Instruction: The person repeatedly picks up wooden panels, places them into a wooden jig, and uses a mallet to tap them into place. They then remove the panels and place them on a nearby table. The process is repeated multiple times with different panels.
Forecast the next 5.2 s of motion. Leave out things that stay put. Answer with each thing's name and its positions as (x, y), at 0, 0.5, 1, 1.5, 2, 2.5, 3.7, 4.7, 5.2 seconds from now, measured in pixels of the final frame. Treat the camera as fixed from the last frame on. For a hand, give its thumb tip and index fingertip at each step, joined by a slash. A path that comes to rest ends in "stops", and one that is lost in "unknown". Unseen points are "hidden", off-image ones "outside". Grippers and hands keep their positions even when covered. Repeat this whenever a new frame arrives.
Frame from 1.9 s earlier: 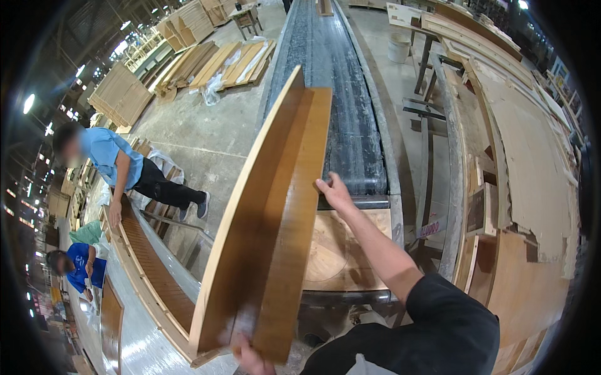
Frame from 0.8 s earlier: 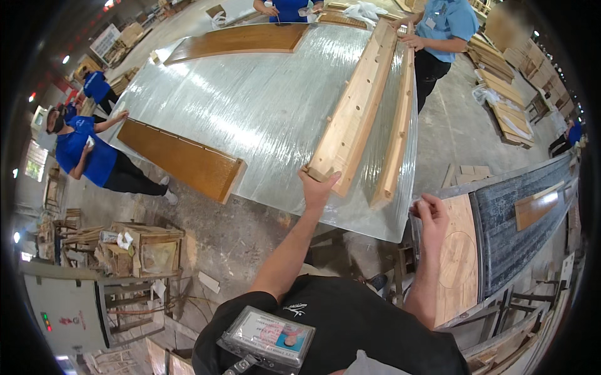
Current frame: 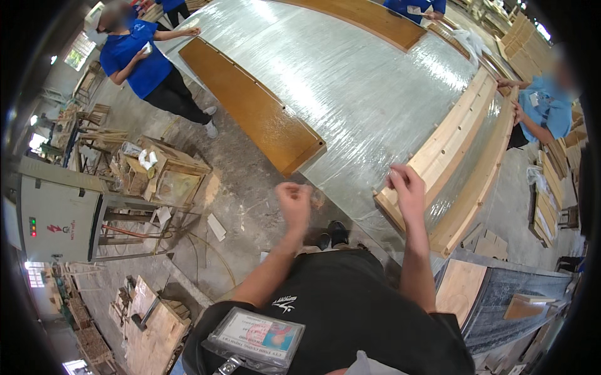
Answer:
smooth brown wooden panel: (249, 105) (227, 110) (170, 170) (190, 297) outside outside outside outside outside
left hand: (306, 186)/(295, 186) (257, 183)/(252, 185) (157, 281)/(155, 275) outside outside/(395, 373) outside (271, 370)/outside (390, 259)/(395, 251) (446, 181)/(444, 177)
right hand: (393, 174)/(391, 168) (312, 121)/(310, 124) (185, 129)/(187, 135) (175, 233)/(177, 245) outside outside outside outside (438, 233)/(451, 242)

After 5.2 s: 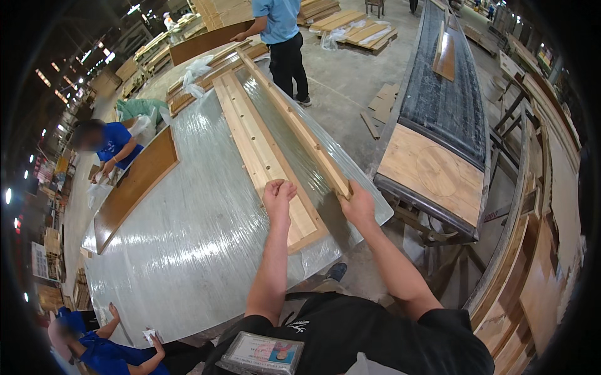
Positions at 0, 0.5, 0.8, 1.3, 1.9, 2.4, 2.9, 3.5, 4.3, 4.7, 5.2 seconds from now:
grooved wooden panel: (263, 159) (264, 158) (268, 173) (301, 228) (383, 240) (536, 320) outside outside outside outside outside
left hand: (287, 183)/(285, 182) (273, 187)/(261, 195) (282, 203)/(269, 212) (269, 225)/(271, 230) (348, 219)/(351, 211) (439, 341)/(450, 325) (494, 224)/(513, 236) (461, 345)/(466, 325) outside (417, 370)/(422, 364) (415, 371)/(420, 364)
right hand: (336, 200)/(350, 182) (312, 224)/(320, 214) (324, 239)/(329, 229) (365, 296)/(381, 288) (471, 337)/(477, 337) unknown

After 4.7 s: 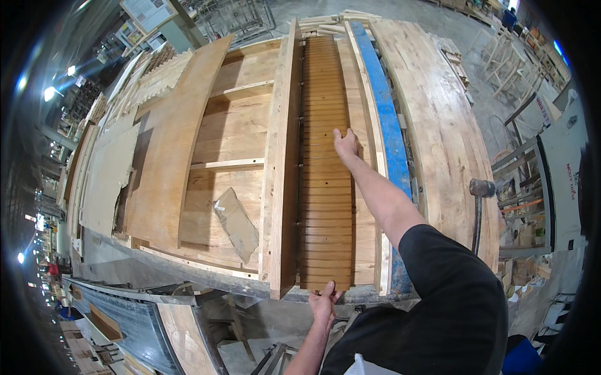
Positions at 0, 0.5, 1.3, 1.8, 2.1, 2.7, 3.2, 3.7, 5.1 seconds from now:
grooved wooden panel: (326, 164) (326, 163) (326, 208) (326, 202) (329, 199) (330, 180) (329, 181) (328, 177) (325, 177)
left hand: (331, 284)/(323, 278) (334, 283)/(325, 278) (334, 275)/(328, 267) (330, 270)/(329, 267) (330, 272)/(329, 269) (324, 272)/(326, 271) stops
right hand: (334, 130)/(349, 130) (334, 130)/(350, 127) (433, 181)/(444, 170) (441, 204)/(447, 193) (440, 209)/(445, 200) stops

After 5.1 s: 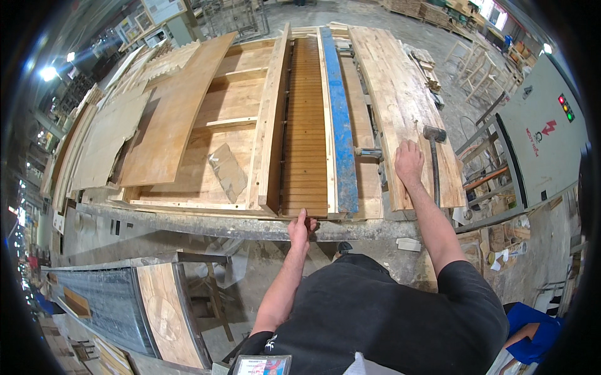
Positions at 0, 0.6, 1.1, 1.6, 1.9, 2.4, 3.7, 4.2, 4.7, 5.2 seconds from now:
smooth brown wooden panel: (276, 122) (276, 122) (276, 122) (276, 122) (276, 122) (276, 122) (276, 122) (274, 121) (271, 122) (256, 200)
grooved wooden panel: (306, 127) (301, 133) (297, 132) (301, 123) (300, 122) (297, 125) (296, 126) (302, 126) (302, 131) (292, 213)
rubber mallet: (435, 157) (435, 157) (433, 151) (414, 144) (346, 60) (310, 14) (417, 108) (432, 140) stops
left hand: (303, 210)/(309, 216) (300, 209)/(305, 215) (298, 210)/(302, 214) (299, 213)/(303, 218) (303, 212)/(304, 218) (305, 217)/(307, 225) (306, 212)/(307, 218) (299, 212)/(293, 209) (291, 211)/(288, 209) (262, 316)/(260, 316)
right hand: (400, 150)/(405, 143) (401, 149)/(406, 143) (434, 165)/(444, 161) (409, 164)/(411, 167) (353, 97)/(350, 105) (301, 25)/(302, 33) (418, 131)/(426, 136) (431, 159)/(438, 161) (430, 155)/(437, 151) (308, 108)/(303, 115)

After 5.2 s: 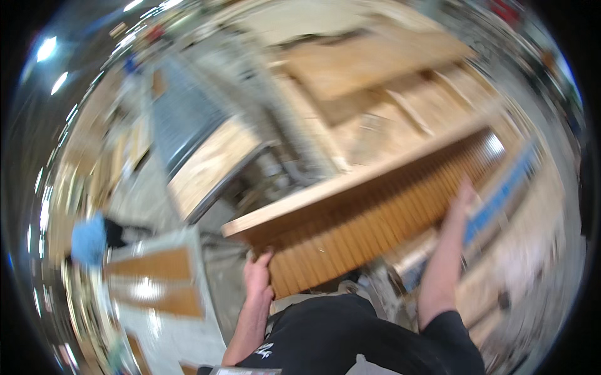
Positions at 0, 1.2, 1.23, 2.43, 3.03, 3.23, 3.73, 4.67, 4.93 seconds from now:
smooth brown wooden panel: (366, 183) (167, 205) (167, 203) (170, 120) stops
grooved wooden panel: (376, 223) (194, 212) (192, 210) (180, 113) stops
left hand: (269, 249)/(267, 246) (173, 288)/(174, 287) (173, 284)/(174, 283) (192, 181)/(190, 182) (344, 371)/(345, 371) (344, 354)/(347, 355) (319, 345)/(324, 346) (354, 320)/(357, 318) (353, 302)/(358, 301)
right hand: (469, 171)/(460, 170) (197, 171)/(201, 172) (199, 173)/(202, 174) (221, 198)/(223, 202) (222, 344)/(220, 344) (213, 353)/(211, 353) stops

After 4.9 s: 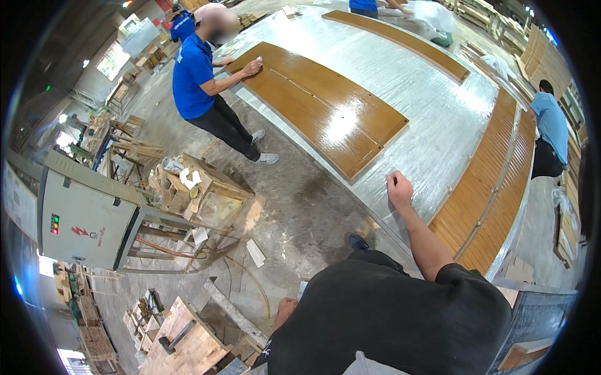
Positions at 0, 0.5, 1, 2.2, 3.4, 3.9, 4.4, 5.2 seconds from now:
smooth brown wooden panel: (300, 114) (300, 114) (300, 114) (306, 115) (267, 250) outside outside outside
left hand: (296, 300)/(293, 300) (293, 289)/(291, 289) (293, 292)/(292, 292) (345, 178)/(335, 178) outside/(267, 374) outside outside/(446, 369) outside
right hand: (390, 176)/(393, 177) (389, 177)/(392, 179) (388, 176)/(391, 179) (379, 159)/(384, 152) (271, 184)/(259, 195) (243, 365)/outside outside outside

